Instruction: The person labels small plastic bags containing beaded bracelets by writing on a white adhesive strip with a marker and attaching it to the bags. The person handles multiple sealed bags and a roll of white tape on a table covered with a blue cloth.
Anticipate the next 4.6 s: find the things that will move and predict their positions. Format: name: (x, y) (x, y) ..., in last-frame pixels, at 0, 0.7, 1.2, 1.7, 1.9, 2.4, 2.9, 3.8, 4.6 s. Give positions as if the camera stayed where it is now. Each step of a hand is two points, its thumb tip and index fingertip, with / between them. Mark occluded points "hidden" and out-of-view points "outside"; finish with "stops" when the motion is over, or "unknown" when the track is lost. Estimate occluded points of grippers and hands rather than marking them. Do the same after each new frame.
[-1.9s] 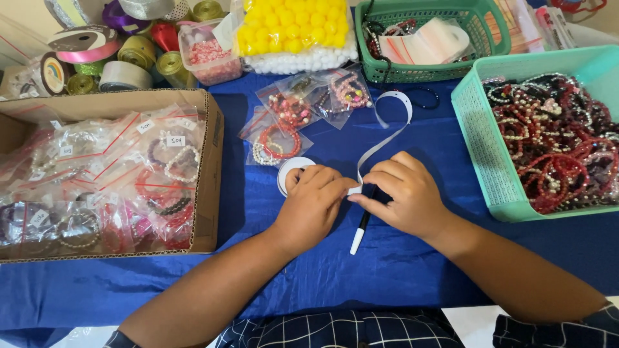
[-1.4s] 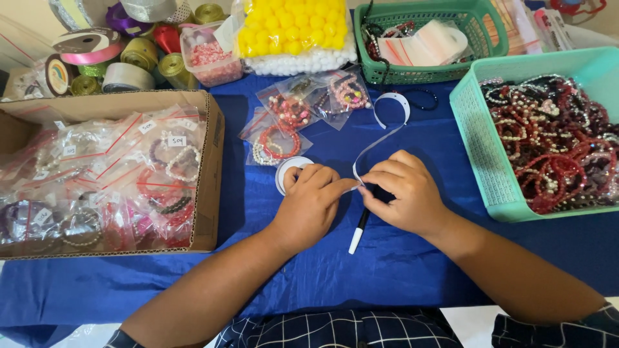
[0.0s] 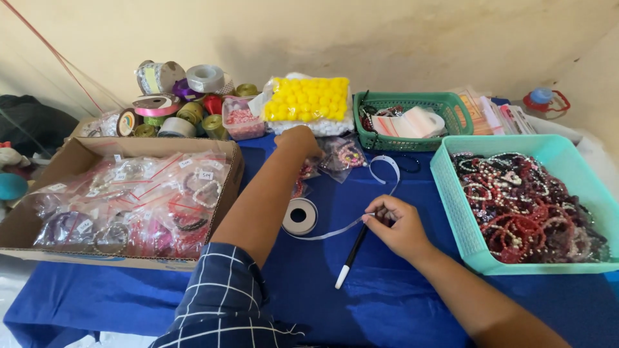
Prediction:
clear bag of black bead bracelets: hidden (328, 142) (331, 206) (336, 202) (336, 204) (337, 211) (345, 208) (185, 171) (188, 163)
left hand: (323, 159)/(305, 143) (327, 157)/(326, 144) (335, 211)/(340, 205) (340, 219)/(347, 212) (342, 225)/(346, 218) (338, 218)/(343, 219) (336, 219)/(339, 211) (186, 176)/(146, 146) (326, 239)/(330, 215)
right hand: (364, 219)/(369, 216) (364, 212)/(364, 207) (364, 206)/(366, 202) (351, 212)/(350, 205) (347, 213)/(349, 206) (353, 214)/(365, 190) (365, 204)/(375, 183) (360, 214)/(361, 195) (354, 248)/(342, 235)

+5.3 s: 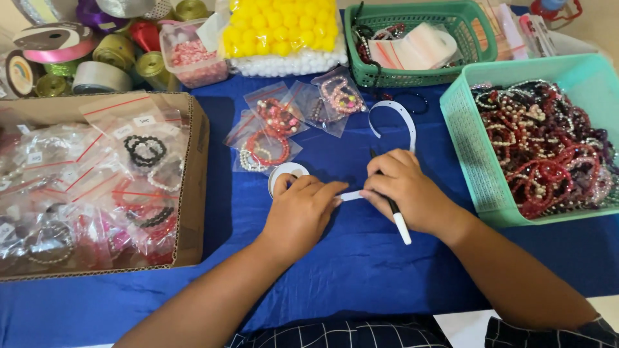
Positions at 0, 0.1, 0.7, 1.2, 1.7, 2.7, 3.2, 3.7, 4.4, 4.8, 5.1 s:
black marker with white cap: (392, 203) (398, 200) (414, 163) (415, 171) (417, 171) (398, 199) (396, 217) stops
roll of white label tape: (288, 181) (291, 182) (291, 186) (291, 186) (291, 186) (283, 187) (283, 186) (283, 187) (283, 193) stops
left hand: (340, 204)/(344, 194) (338, 202)/(343, 188) (342, 203)/(341, 196) (342, 203)/(342, 195) (342, 202)/(343, 195) (328, 197)/(335, 180) (334, 202)/(344, 185) (332, 201)/(352, 187) (333, 115)/(309, 106) (352, 100)/(314, 97) (339, 96)/(320, 89)
right hand: (364, 198)/(370, 193) (370, 194)/(377, 190) (380, 171)/(381, 167) (375, 188)/(384, 181) (377, 184)/(385, 180) (398, 177)/(388, 171) (354, 198)/(359, 179) (363, 194)/(366, 187) (375, 201)/(388, 196) (377, 195)/(382, 184) (377, 192)/(381, 182)

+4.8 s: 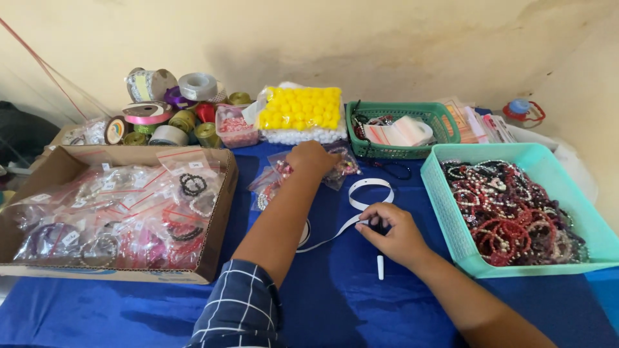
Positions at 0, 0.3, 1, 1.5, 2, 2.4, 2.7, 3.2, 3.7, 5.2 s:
black marker with white cap: (380, 246) (380, 246) (380, 246) (380, 246) (380, 246) (380, 246) (380, 246) (380, 246) (380, 246) (372, 219)
roll of white label tape: (302, 231) (302, 231) (302, 231) (302, 231) (302, 231) (302, 231) (302, 231) (302, 231) (302, 231) (280, 211)
clear bag of pink bead bracelets: (343, 162) (341, 159) (329, 190) (341, 220) (347, 226) (347, 229) (331, 217) (176, 197) hidden (170, 204)
left hand: (344, 157)/(315, 155) (336, 155)/(322, 150) (329, 189)/(331, 179) (337, 224)/(348, 214) (340, 223)/(355, 212) (338, 224)/(352, 220) (321, 212)/(333, 206) (171, 193)/(159, 171) (209, 202)/(199, 173) (324, 238)/(327, 231)
right hand: (358, 229)/(363, 220) (358, 226)/(362, 219) (361, 212)/(362, 205) (347, 220)/(347, 214) (357, 207)/(372, 191) (359, 208)/(372, 189) (358, 213)/(368, 196) (355, 217)/(361, 204) (363, 243)/(353, 231) (357, 225)/(356, 219)

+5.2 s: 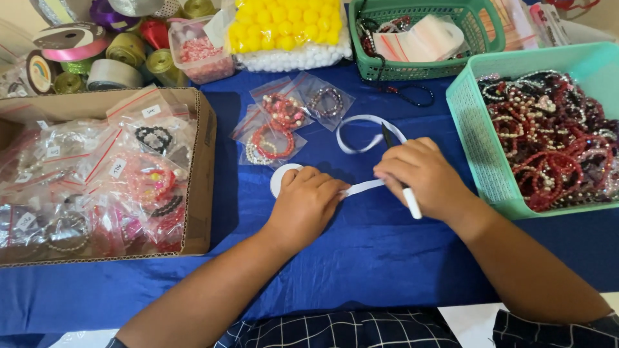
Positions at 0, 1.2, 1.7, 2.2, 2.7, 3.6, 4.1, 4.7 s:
black marker with white cap: (401, 174) (408, 175) (410, 173) (424, 172) (414, 170) (412, 145) stops
left hand: (342, 199)/(346, 190) (345, 202)/(343, 193) (345, 201)/(343, 193) (343, 196)/(344, 183) (338, 189)/(341, 182) (341, 199)/(354, 189) (340, 198)/(354, 187) (342, 165)/(342, 143)
right hand: (382, 181)/(380, 174) (365, 186)/(371, 184) (366, 184)/(373, 181) (375, 176)/(384, 171) (418, 145)/(407, 138) (354, 197)/(363, 188) (362, 194)/(368, 186) (378, 195)/(389, 192)

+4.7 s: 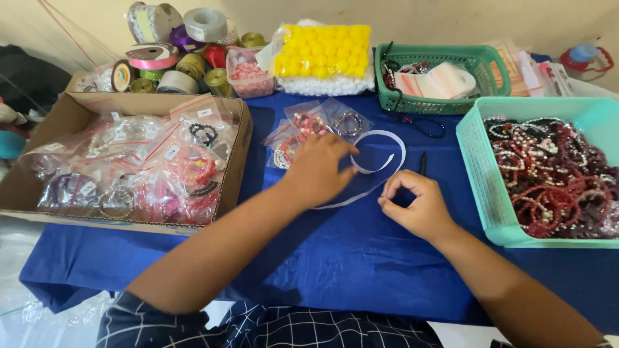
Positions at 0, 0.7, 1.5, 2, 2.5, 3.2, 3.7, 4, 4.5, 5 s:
clear bag of purple bead bracelets: (347, 123) (347, 123) (350, 177) (355, 197) (358, 196) (346, 186) (247, 132) (206, 130) stops
left hand: (353, 171)/(355, 152) (339, 126)/(319, 110) (343, 157)/(349, 159) (348, 177)/(362, 170) (362, 191)/(369, 170) (332, 163)/(333, 144) (334, 181)/(329, 156) (331, 183)/(328, 155) (341, 188)/(339, 171) (349, 201)/(341, 189)
right hand: (383, 201)/(393, 200) (387, 197)/(387, 186) (399, 176)/(400, 170) (376, 188)/(375, 183) (374, 190)/(389, 163) (363, 203)/(363, 180) (261, 143)/(257, 128) (230, 137)/(224, 114) (314, 168)/(309, 146) (418, 184)/(403, 174)

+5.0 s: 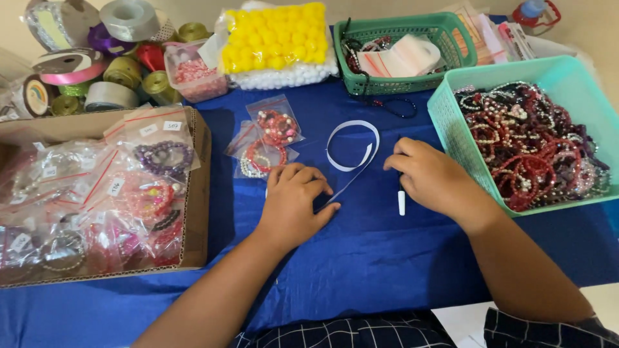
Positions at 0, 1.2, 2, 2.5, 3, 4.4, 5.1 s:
black marker with white cap: (401, 186) (384, 190) (420, 178) (400, 176) (395, 185) (395, 186) (417, 183)
left hand: (337, 209)/(326, 196) (336, 196)/(339, 189) (339, 198)/(337, 195) (341, 202)/(335, 197) (343, 201)/(337, 197) (342, 202)/(336, 197) (337, 199)/(336, 196)
right hand: (405, 178)/(388, 169) (359, 193)/(365, 187) (393, 170)/(384, 157) (362, 188)/(363, 186) (360, 195)/(362, 191) (361, 194)/(364, 189) (397, 160)/(392, 156)

